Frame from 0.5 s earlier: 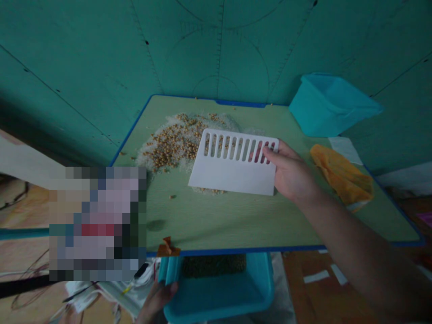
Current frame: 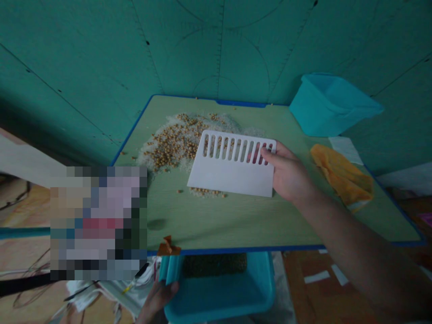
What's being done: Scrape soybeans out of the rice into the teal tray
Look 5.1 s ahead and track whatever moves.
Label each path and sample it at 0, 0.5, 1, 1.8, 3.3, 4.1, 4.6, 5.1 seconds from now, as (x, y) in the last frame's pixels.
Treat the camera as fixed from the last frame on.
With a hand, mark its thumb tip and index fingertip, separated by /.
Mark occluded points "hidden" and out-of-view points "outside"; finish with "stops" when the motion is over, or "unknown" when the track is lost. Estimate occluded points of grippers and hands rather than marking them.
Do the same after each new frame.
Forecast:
white slotted plastic scraper: (234, 166) (231, 169) (231, 170) (229, 173) (225, 203) (231, 215) (239, 216) (241, 156)
small bunch of yellow soybeans: (209, 193) (211, 199) (208, 206) (206, 206) (208, 244) (198, 251) hidden hidden
left hand: (178, 279)/(178, 264) (178, 279)/(177, 264) (178, 277)/(178, 269) (178, 277)/(182, 261) (181, 274)/(184, 263) (178, 276)/(181, 256) (175, 276)/(180, 258) unknown
right hand: (259, 147)/(258, 146) (256, 151)/(255, 149) (257, 151)/(256, 149) (252, 154)/(252, 152) (246, 178)/(245, 173) (261, 203)/(257, 197) (269, 197)/(265, 188) (266, 146)/(268, 142)

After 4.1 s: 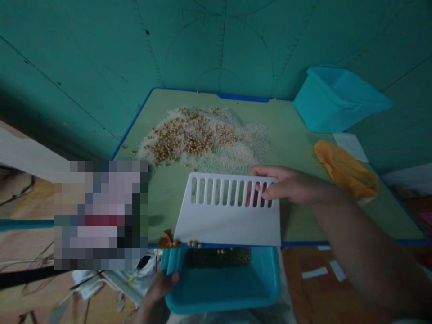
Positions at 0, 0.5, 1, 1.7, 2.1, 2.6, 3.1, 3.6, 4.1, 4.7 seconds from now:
white slotted plastic scraper: (231, 211) (239, 211) (242, 151) (213, 133) (207, 137) (213, 150) (208, 167) (202, 178) (218, 198) (252, 179)
teal tray with green beans: (221, 277) (217, 276) (211, 278) (200, 281) (195, 282) (196, 284) (196, 281) (195, 282) (197, 283) (199, 283)
small bunch of yellow soybeans: hidden hidden hidden hidden hidden hidden (181, 205) (175, 219) (174, 248) hidden
right hand: (261, 199)/(257, 192) (270, 192)/(266, 184) (268, 141)/(270, 136) (235, 109)/(238, 107) (225, 112)/(228, 110) (230, 125)/(233, 125) (225, 140)/(228, 139) (220, 148)/(222, 148) (241, 167)/(240, 167) (280, 159)/(278, 157)

